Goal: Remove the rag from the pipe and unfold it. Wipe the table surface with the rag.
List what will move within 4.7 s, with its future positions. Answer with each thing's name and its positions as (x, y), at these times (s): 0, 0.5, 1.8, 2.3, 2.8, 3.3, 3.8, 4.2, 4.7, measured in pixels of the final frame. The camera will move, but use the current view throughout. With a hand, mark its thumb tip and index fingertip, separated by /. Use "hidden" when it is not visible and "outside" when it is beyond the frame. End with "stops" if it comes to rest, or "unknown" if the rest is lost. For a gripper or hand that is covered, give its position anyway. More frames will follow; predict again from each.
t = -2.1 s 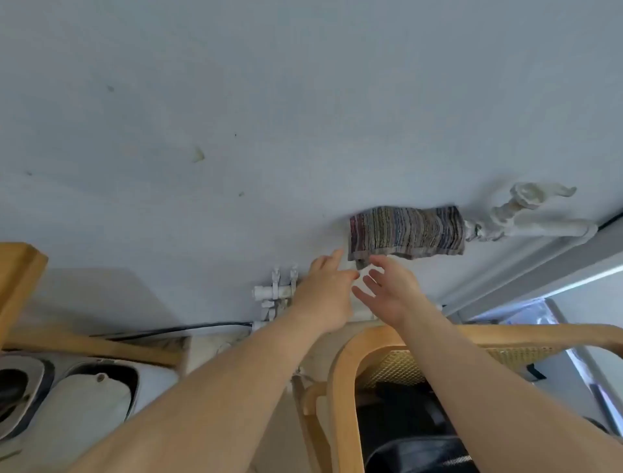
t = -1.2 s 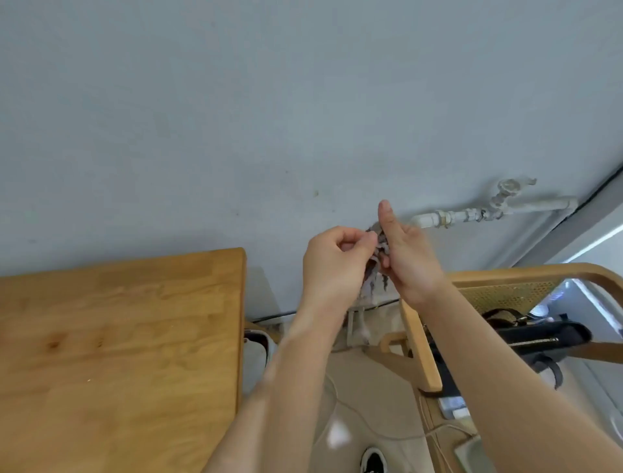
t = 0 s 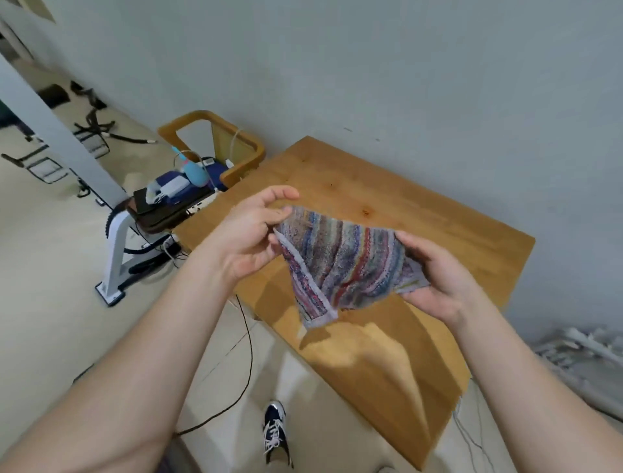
striped rag: (346, 263) (266, 238) (212, 224) (186, 220) (200, 231) (211, 234) (226, 227) (257, 209) (262, 190)
left hand: (290, 212)/(299, 199) (263, 184)/(266, 192) (215, 198)/(215, 200) (194, 190)/(199, 191) (229, 185)/(238, 192) (238, 179)/(246, 191) (238, 178)/(242, 189) stops
right hand: (394, 237)/(370, 236) (283, 249)/(281, 230) (226, 240)/(231, 242) (201, 238)/(200, 232) (191, 224)/(208, 217) (208, 223)/(227, 219) (222, 219)/(235, 207) (247, 194)/(264, 188) (250, 176)/(266, 171)

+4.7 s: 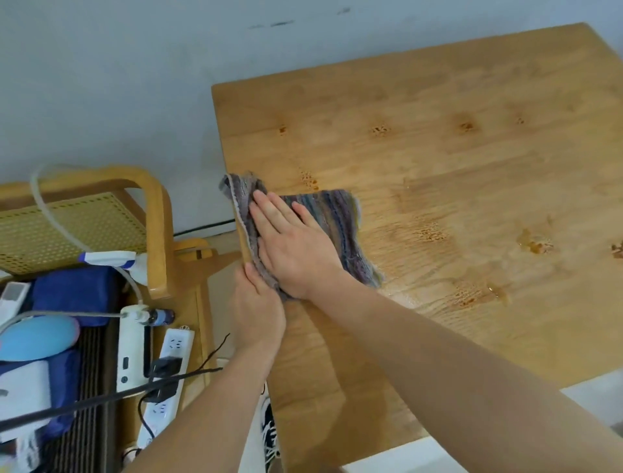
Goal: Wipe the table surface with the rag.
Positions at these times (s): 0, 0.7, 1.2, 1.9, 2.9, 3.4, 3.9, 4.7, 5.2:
striped rag: (300, 234) (344, 216) (308, 216) (286, 147) (272, 144) (262, 128) (302, 184) (320, 184) (349, 236)
left hand: (244, 263)/(262, 268) (240, 208)/(244, 207) (233, 191)/(239, 189) (235, 185)/(233, 180) (234, 180)/(236, 185) (236, 184)/(228, 181) (237, 193)/(233, 190) (243, 199)/(227, 188) (250, 216)/(226, 204)
right hand: (261, 235)/(260, 201) (311, 207)/(317, 175) (277, 219)/(269, 187) (251, 140)/(251, 115) (241, 143)/(238, 117) (222, 123)/(222, 96) (267, 179)/(276, 148) (289, 171)/(298, 141) (316, 223)/(325, 189)

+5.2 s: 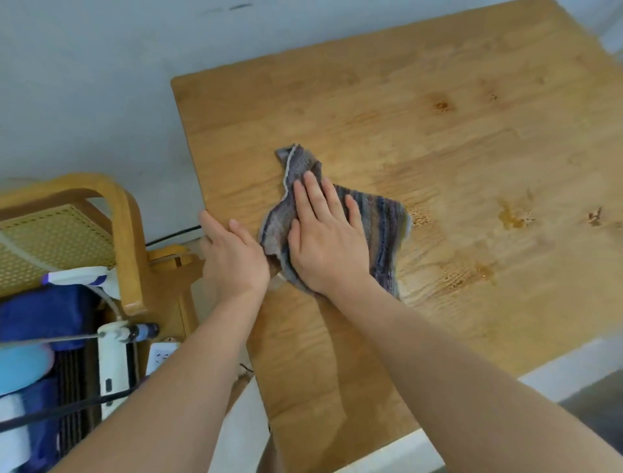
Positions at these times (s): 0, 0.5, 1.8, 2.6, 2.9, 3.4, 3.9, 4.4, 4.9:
striped rag: (333, 229) (366, 258) (520, 301) (452, 268) (403, 269) (391, 221) (368, 204) (394, 148) (413, 153)
left hand: (226, 218)/(199, 207) (260, 241)/(239, 207) (349, 266)/(326, 228) (347, 256)/(331, 217) (337, 240)/(325, 201) (329, 239)/(323, 210) (295, 178)/(284, 149) (292, 184)/(284, 157) (291, 185)/(283, 156)
right hand: (297, 219)/(303, 182) (330, 248)/(341, 209) (494, 284)/(510, 248) (416, 260)/(420, 222) (353, 266)/(363, 224) (353, 214)/(353, 179) (332, 198)/(333, 163) (363, 140)/(373, 112) (385, 141)/(398, 115)

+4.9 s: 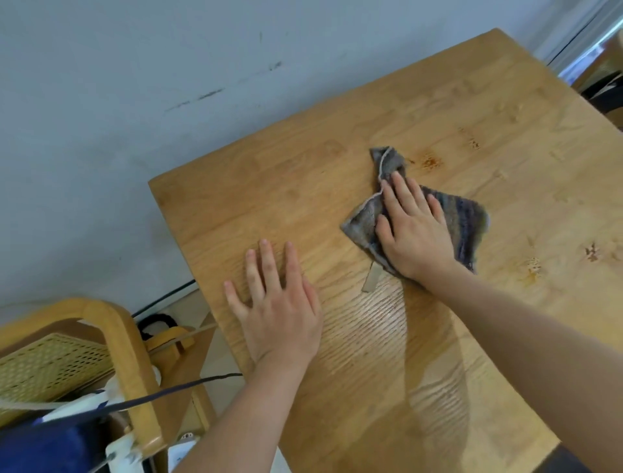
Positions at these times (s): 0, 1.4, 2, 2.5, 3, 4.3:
striped rag: (415, 219) (337, 144) (367, 167) (382, 157) (398, 199) (479, 298)
left hand: (303, 281)/(286, 246) (298, 237)/(286, 226) (304, 239)/(288, 222) (338, 208)/(314, 180) (335, 211)/(314, 183) (399, 286)/(375, 255)
right hand: (385, 212)/(391, 180) (305, 141)/(304, 111) (336, 164)/(338, 135) (354, 155)/(354, 126) (363, 201)/(352, 168) (441, 298)/(428, 262)

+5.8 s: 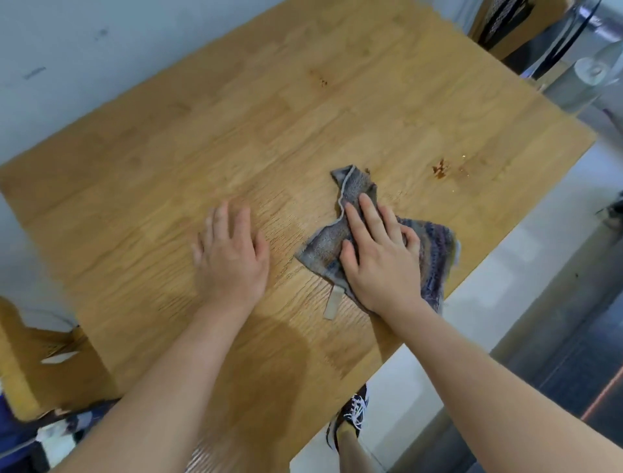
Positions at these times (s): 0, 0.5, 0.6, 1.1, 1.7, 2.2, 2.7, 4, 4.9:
striped rag: (380, 249) (406, 284) (423, 274) (452, 235) (415, 266) (430, 216) (442, 214) (483, 183) (404, 175)
left hand: (259, 233)/(243, 209) (326, 256)/(305, 228) (328, 256)/(307, 226) (327, 254)/(304, 224) (329, 258)/(318, 226) (328, 260)/(322, 226) (329, 241)/(327, 216) (397, 209)/(385, 183) (384, 205)/(380, 198)
right hand: (348, 241)/(352, 207) (372, 292)/(360, 257) (400, 276)/(388, 246) (433, 241)/(426, 207) (379, 269)/(376, 231) (395, 207)/(406, 173) (412, 201)/(430, 173) (455, 180)/(451, 149) (372, 185)/(356, 157)

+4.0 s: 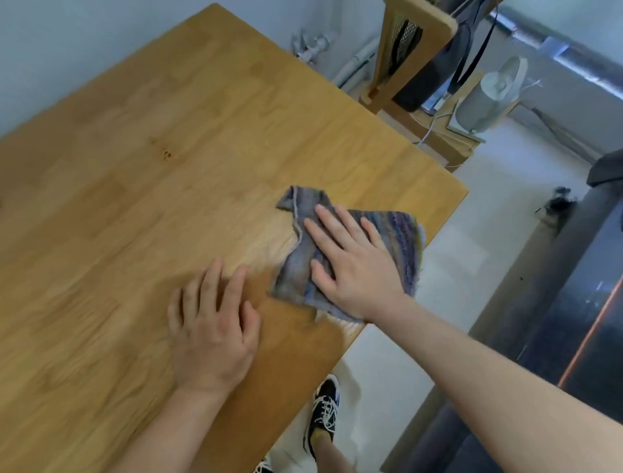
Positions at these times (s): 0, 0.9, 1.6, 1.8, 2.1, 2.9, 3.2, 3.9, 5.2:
striped rag: (349, 256) (258, 258) (256, 209) (206, 245) (139, 227) (107, 254) (50, 173) (105, 194) (159, 136)
left hand: (245, 304)/(238, 269) (225, 305)/(222, 296) (122, 277)/(123, 255) (113, 275)/(117, 254) (42, 287)/(27, 265) (25, 269)/(13, 244) (18, 266)/(12, 244) (46, 248)/(11, 237) (92, 224)/(63, 211)
right hand: (316, 256)/(314, 219) (216, 278)/(204, 242) (231, 214)/(221, 201) (161, 262)/(149, 227) (88, 238)/(84, 200) (62, 277)/(58, 243) outside (57, 202)/(50, 167) (117, 142)/(110, 116)

